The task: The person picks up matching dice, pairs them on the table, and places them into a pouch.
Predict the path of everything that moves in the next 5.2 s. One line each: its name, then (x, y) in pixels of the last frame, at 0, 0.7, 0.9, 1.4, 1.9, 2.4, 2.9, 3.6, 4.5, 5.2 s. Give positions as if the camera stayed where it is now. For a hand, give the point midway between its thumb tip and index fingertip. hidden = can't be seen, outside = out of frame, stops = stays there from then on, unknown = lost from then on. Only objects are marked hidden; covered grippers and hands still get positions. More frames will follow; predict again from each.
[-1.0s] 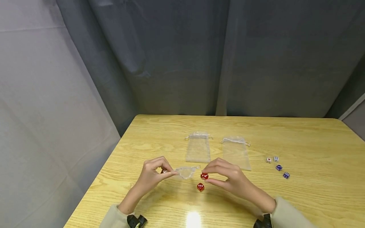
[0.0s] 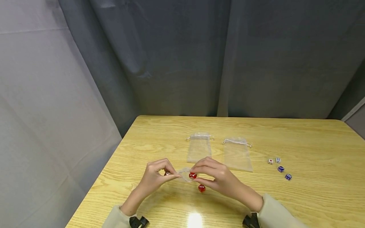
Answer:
red die: (193, 175) (184, 177) hidden hidden hidden hidden hidden hidden hidden hidden
red die: (202, 188) (202, 188) (202, 188) (202, 188) (202, 188) (202, 188) (202, 188) (207, 178) (193, 176) (191, 178)
right hand: (197, 175) (196, 176) (197, 176) (209, 174) (206, 179) (204, 188) (205, 187) (211, 178) (197, 175) (196, 177)

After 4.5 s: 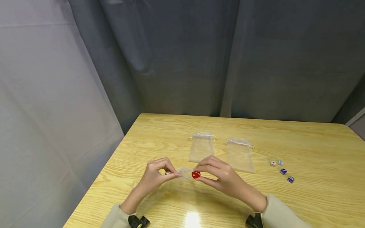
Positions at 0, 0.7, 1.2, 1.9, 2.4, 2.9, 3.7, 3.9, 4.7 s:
red die: (196, 175) (194, 176) (193, 178) (191, 179) (197, 180) (196, 181) (200, 183) stops
sheer white drawstring pouch: (186, 174) (186, 174) (187, 174) (197, 177) (197, 181) (195, 182) (194, 177) stops
left hand: (183, 174) (184, 174) (184, 174) (192, 171) (191, 169) (187, 174) (176, 168) (174, 166) (168, 160)
right hand: (200, 174) (198, 176) (200, 176) (215, 170) (216, 173) (214, 173) (220, 164) (222, 162) (230, 160)

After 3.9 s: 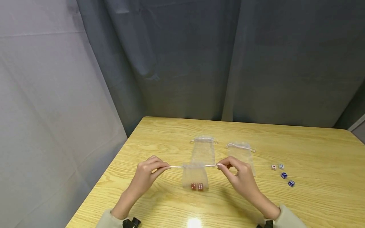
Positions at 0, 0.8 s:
left hand: (175, 167) (169, 162)
right hand: (222, 164) (230, 162)

